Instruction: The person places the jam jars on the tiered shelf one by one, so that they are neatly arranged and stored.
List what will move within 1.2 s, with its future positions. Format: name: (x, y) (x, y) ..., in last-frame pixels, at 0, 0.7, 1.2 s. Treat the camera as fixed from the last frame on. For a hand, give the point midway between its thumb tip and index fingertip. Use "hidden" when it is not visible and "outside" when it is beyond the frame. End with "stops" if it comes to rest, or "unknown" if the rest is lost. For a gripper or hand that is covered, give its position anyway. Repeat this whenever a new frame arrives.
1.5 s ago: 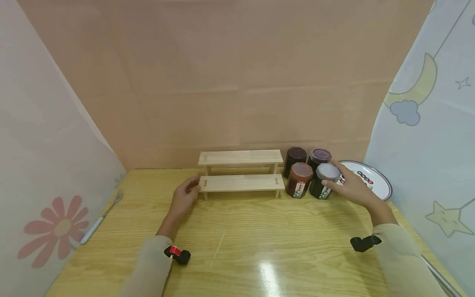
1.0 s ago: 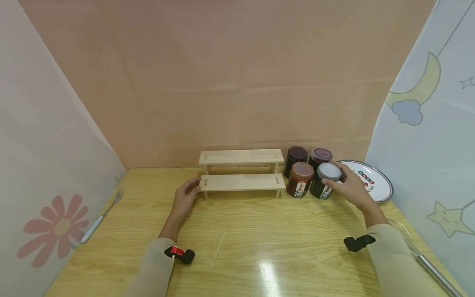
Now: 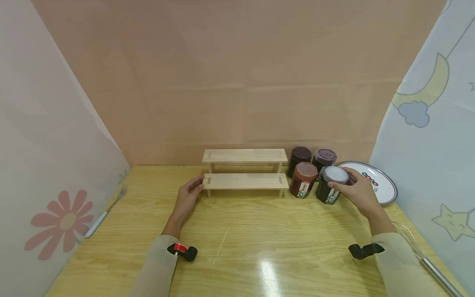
dark jam jar with pale blue-white lid: (331, 185) (338, 170) (331, 163)
right hand: (341, 176) (349, 160) (340, 149)

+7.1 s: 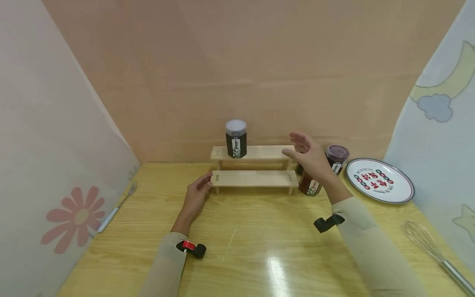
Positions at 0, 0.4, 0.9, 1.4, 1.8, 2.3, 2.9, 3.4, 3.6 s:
red jam jar: (309, 184) (309, 184) (309, 184) (312, 178) (313, 178) (314, 178) (317, 169) (313, 154) (305, 152)
right hand: (292, 141) (315, 155) (325, 165) (323, 169) (322, 169) (323, 168) (327, 158) (321, 141) (313, 137)

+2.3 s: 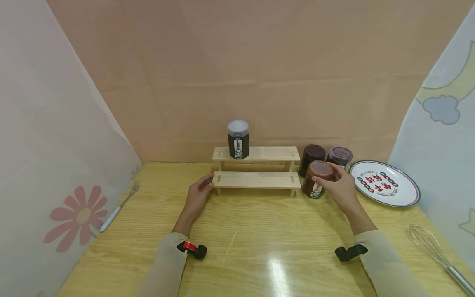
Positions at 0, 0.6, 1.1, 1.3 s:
red jam jar: (317, 180) (320, 170) (316, 156) (308, 153)
right hand: (326, 169) (330, 159) (325, 143) (316, 138)

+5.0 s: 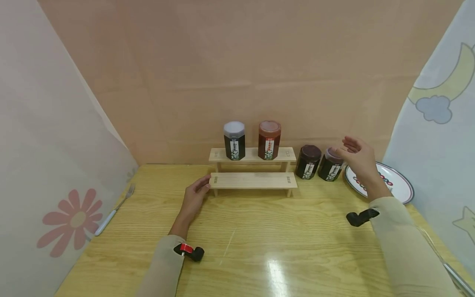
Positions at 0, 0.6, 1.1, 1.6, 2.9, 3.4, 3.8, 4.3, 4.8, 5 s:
dark jam jar with light purple lid: (331, 164) (331, 164) (332, 165) (333, 166) (325, 168) (300, 170) (282, 172) (268, 172) (259, 172) (257, 172)
right hand: (346, 141) (344, 152) (341, 153) (343, 154) (336, 157) (309, 157) (288, 161) (271, 162) (263, 163) (261, 162)

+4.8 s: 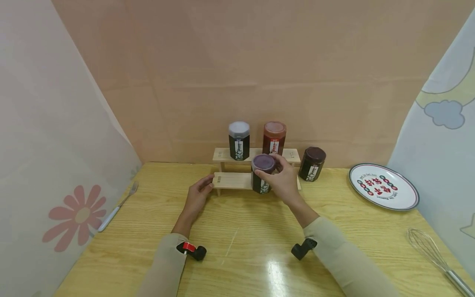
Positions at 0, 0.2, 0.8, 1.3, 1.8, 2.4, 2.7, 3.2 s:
dark jam jar with light purple lid: (263, 173) (261, 173) (260, 173) (250, 173) (241, 170) stops
right hand: (267, 164) (265, 163) (269, 164) (258, 163) (248, 161) (245, 159) (244, 160) (269, 155)

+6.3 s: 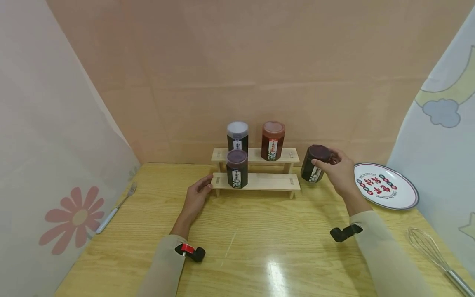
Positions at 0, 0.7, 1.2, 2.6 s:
dark jam jar with maroon lid: (315, 163) (312, 166) (299, 170) (279, 173)
right hand: (326, 154) (323, 157) (307, 161) (290, 163)

